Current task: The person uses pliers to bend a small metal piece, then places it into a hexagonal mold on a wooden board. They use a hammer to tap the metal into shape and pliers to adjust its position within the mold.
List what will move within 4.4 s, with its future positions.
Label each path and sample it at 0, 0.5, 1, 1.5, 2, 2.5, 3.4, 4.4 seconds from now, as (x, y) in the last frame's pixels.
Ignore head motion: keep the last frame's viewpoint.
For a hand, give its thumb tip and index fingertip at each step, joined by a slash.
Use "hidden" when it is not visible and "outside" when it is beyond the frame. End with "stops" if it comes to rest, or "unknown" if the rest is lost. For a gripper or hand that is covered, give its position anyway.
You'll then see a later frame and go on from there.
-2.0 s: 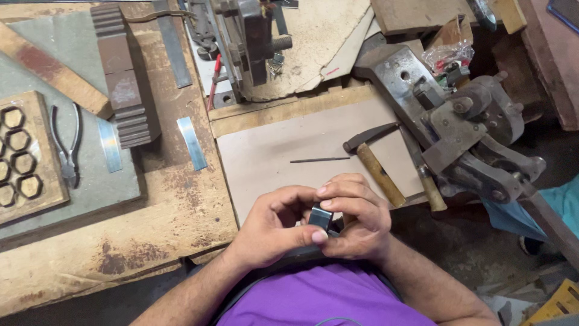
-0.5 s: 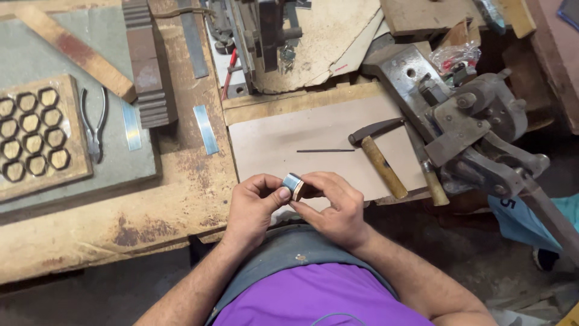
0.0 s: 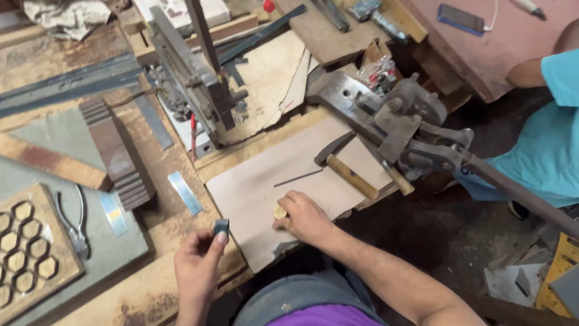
hexagonal blue steel ring: (221, 228) (198, 257) (192, 262) (184, 267) (177, 261) (176, 292) outside (24, 308)
small hexagonal wooden plug: (280, 212) (265, 227) (265, 227) (265, 227) (265, 227) hidden hidden hidden
large dark metal shears: (331, 13) (331, 13) outside outside (326, 169) (156, 208) outside outside
left hand: (222, 236)/(219, 233) (202, 260)/(199, 255) unknown
right hand: (272, 225)/(278, 200) (319, 76)/(320, 72) (317, 35)/(321, 25) outside (325, 172)/(320, 179) (217, 218)/(234, 227) (202, 265)/(213, 264) (180, 265)/(194, 262)

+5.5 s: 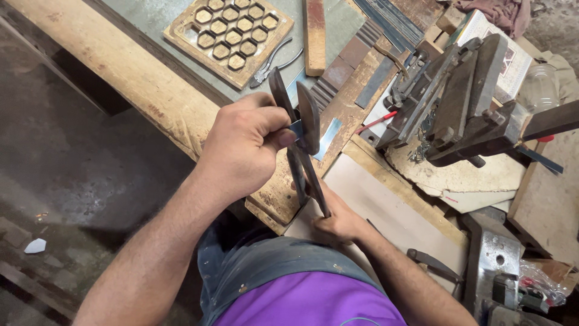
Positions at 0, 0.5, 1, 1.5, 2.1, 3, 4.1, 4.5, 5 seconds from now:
hexagonal blue steel ring: (295, 130) (297, 135) (298, 141) (304, 146) (312, 159) (313, 167) (214, 73) (254, 204) (255, 204)
large dark metal shears: (302, 148) (304, 153) (303, 157) (307, 161) (311, 170) (313, 177) (376, 257) (533, 266) (543, 223)
left hand: (287, 137)/(288, 128) (288, 140)/(296, 131) (288, 145)/(297, 135) (292, 152)/(303, 143) (302, 166)/(308, 157) (305, 175)/(315, 162) (193, 95)/(195, 100) (247, 206)/(242, 210) (255, 207)/(252, 186)
right hand: (318, 223)/(300, 172) (319, 220)/(294, 179) (316, 216)/(294, 184) (315, 220)/(294, 186) (317, 226)/(291, 183) (294, 227)/(294, 184) (378, 319)/(389, 297) (512, 315)/(525, 313) (512, 243)/(536, 250)

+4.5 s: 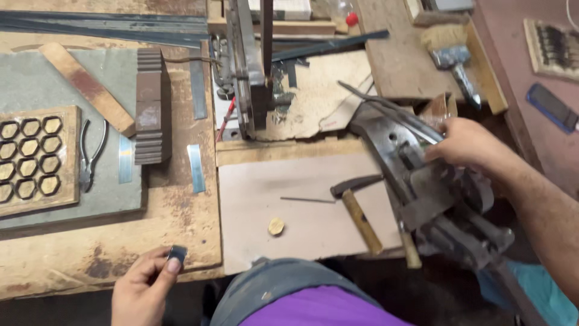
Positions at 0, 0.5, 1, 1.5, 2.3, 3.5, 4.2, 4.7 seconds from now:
hexagonal blue steel ring: (177, 255) (174, 257) (224, 229) (234, 235) (220, 239) (82, 269) outside (9, 252)
small hexagonal wooden plug: (276, 226) (276, 226) (276, 226) (251, 236) (221, 238) (86, 266) outside outside
large dark metal shears: (398, 115) (413, 58) (403, 64) (403, 64) (403, 64) hidden hidden hidden
left hand: (171, 263)/(171, 270) (173, 262)/(162, 244) (224, 237)/(221, 216) (231, 242)/(235, 219) (225, 244)/(222, 225) (68, 278)/(94, 248) outside/(5, 240) (2, 267)/(25, 234)
right hand: (428, 156)/(438, 144) (413, 89)/(433, 78) (298, 226)/(293, 196) (253, 255)/(247, 223) (228, 247)/(211, 229) (89, 282)/(77, 250) outside outside

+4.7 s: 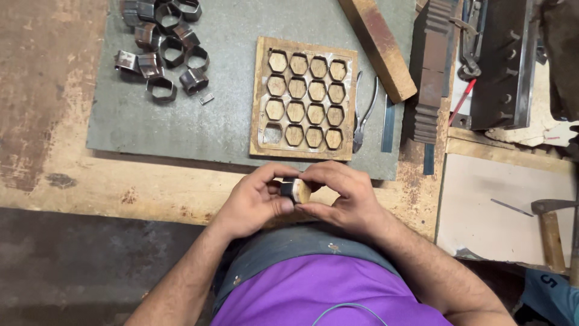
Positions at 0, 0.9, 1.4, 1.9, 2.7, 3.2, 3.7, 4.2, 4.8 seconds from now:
hexagonal blue steel ring: (289, 189) (280, 136) (284, 135) (284, 137) (283, 137) (280, 134) (279, 139) stops
small hexagonal wooden plug: (301, 191) (375, 169) stops
long wooden block with red stain: (378, 45) (378, 45) (378, 45) (378, 45) (381, 55) (387, 87) (335, 166) (313, 160) (308, 154)
left hand: (293, 205)/(297, 174) (284, 154)/(281, 125) (288, 152)/(284, 126) (287, 152)/(283, 126) (278, 149)/(284, 124) (276, 149)/(280, 123) (276, 149)/(275, 111) (264, 157)/(251, 154) (263, 157)/(250, 161)
right hand: (300, 207)/(303, 174) (367, 181)/(378, 159) (370, 181)/(381, 160) (370, 181)/(381, 159) (375, 79)/(404, 53) (390, 144)/(412, 122) (354, 217)/(365, 168) (340, 207)/(346, 156) (334, 210)/(344, 159)

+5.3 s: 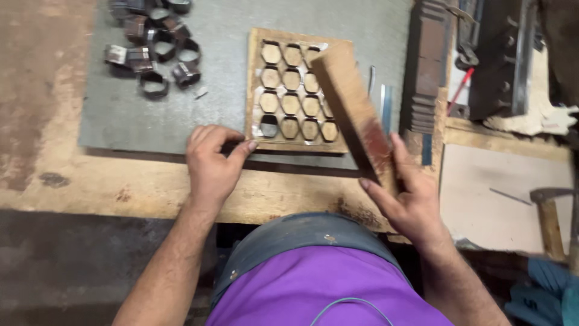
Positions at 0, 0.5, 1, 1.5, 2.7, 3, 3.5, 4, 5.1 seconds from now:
small hexagonal wooden plug: (345, 143) (315, 134) (282, 124) (279, 124) (274, 126) stops
long wooden block with red stain: (358, 118) (446, 137) (425, 126) (349, 148) (334, 138) (321, 134) (451, 84) (325, 68) (415, 169)
left hand: (257, 144)/(244, 143) (358, 154)/(370, 140) (281, 137)/(281, 110) (267, 130)/(274, 110) (256, 142)/(245, 143) (258, 141)/(245, 144) (258, 141)/(244, 145) (260, 140)/(247, 141) (256, 139)/(246, 122)
right hand: (363, 181)/(391, 131) (420, 185)/(442, 154) (406, 181)/(422, 146) (361, 199)/(380, 156) (344, 194)/(365, 149) (340, 195)/(352, 149) (378, 177)/(380, 138) (289, 127)/(281, 88) (399, 192)/(420, 175)

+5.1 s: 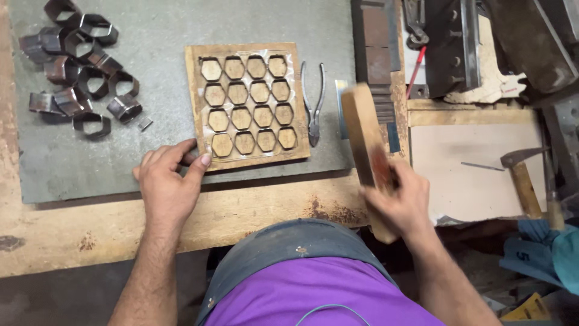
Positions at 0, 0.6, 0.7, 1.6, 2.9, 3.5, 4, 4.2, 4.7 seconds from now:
hexagonal blue steel ring: (222, 145) (222, 145) (222, 145) (222, 145) (229, 177) (231, 172) (232, 170) (229, 170) (234, 175)
small hexagonal wooden plug: (222, 145) (222, 145) (222, 145) (222, 145) (230, 177) (231, 173) (233, 170) (230, 171) (235, 175)
long wooden block with red stain: (371, 161) (330, 26) (326, 42) stops
hammer with wooden handle: (523, 181) (523, 181) (523, 181) (521, 181) (278, 165) (312, 162) (276, 157) (290, 153) (297, 167)
wooden board with hexagonal cells: (247, 105) (247, 105) (247, 105) (247, 109) (253, 131) (255, 125) (256, 121) (255, 125) (259, 131)
left hand: (208, 159)/(194, 144) (208, 157)/(196, 145) (208, 158)/(196, 146) (221, 151)/(194, 135) (217, 160)/(213, 147) (219, 156)/(217, 144) (221, 156)/(219, 144) (220, 158)/(219, 145) (223, 162)/(218, 144)
right hand: (362, 185)/(381, 164) (324, 29)/(347, 23) (344, 40)/(363, 28) (515, 186)/(532, 192) (308, 195)/(306, 156) (322, 194)/(330, 153) (299, 185)/(292, 152) (314, 189)/(310, 166) (308, 194)/(305, 164)

